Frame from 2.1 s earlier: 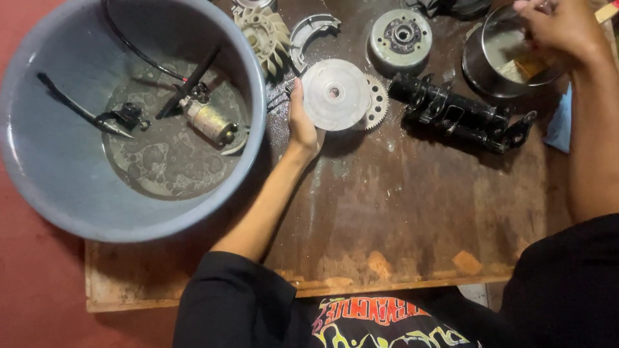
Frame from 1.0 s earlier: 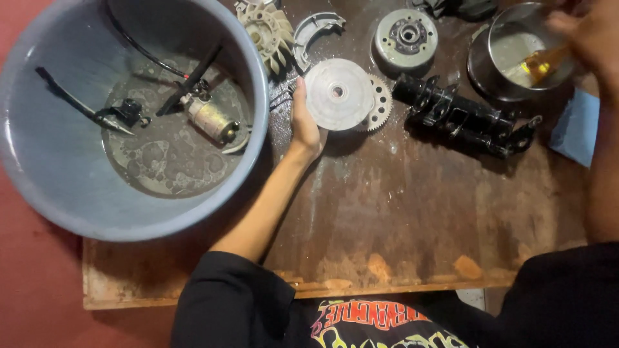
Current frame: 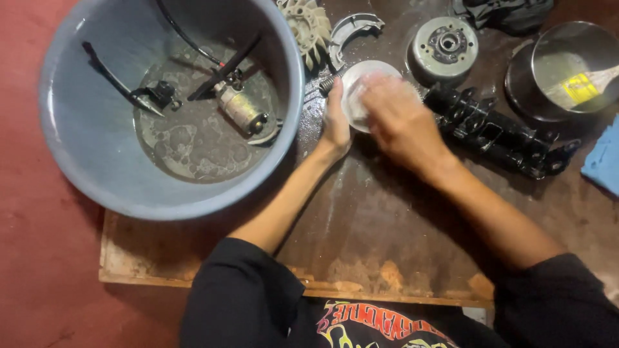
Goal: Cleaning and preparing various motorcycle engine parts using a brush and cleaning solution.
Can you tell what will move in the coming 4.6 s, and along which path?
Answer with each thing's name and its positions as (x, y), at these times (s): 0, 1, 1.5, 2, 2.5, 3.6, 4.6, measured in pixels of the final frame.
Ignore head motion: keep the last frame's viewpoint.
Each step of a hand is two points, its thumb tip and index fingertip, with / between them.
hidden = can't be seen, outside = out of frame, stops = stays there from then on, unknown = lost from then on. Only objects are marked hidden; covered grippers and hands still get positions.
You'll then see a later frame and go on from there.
round silver pulley disc: (368, 93) (375, 112) (366, 106) (366, 99) (364, 110) (366, 95) (372, 90)
folded piece of sandpaper: (361, 99) (368, 85) (366, 85) (377, 73) (369, 79) hidden hidden
left hand: (334, 80)/(361, 74) (343, 86)/(376, 91) (334, 86)/(371, 78) (338, 88)/(376, 79) (328, 91)/(371, 82) (315, 91)/(362, 87) (348, 98)/(371, 86)
right hand: (371, 117)/(360, 97) (374, 109)/(363, 94) (364, 113)/(372, 72) (377, 98)/(380, 67) (370, 105)/(362, 77) (370, 126)/(359, 106) (379, 111)/(383, 91)

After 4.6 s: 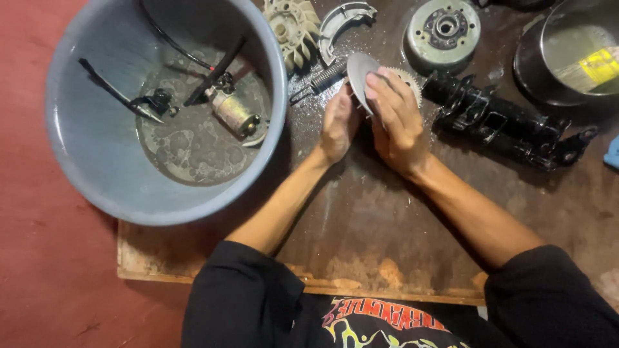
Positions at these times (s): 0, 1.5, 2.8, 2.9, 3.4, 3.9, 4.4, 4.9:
round silver pulley disc: (365, 83) (336, 109) (334, 108) (339, 118) (331, 106) (347, 100) (344, 100) (350, 103)
folded piece of sandpaper: hidden (319, 136) (317, 141) (322, 137) (346, 121) (366, 111) (358, 110) (355, 104)
left hand: (338, 94)/(366, 78) (300, 91)/(346, 85) (299, 94)/(348, 85) (298, 95)/(348, 85) (277, 105)/(339, 65) (308, 123)/(352, 57) (321, 112)/(356, 65) (323, 120)/(364, 66)
right hand: (372, 106)/(371, 87) (338, 151)/(327, 123) (339, 152)/(327, 127) (348, 138)/(338, 110) (334, 144)/(339, 103) (340, 137)/(361, 90) (362, 136)/(355, 106) (364, 136)/(355, 112)

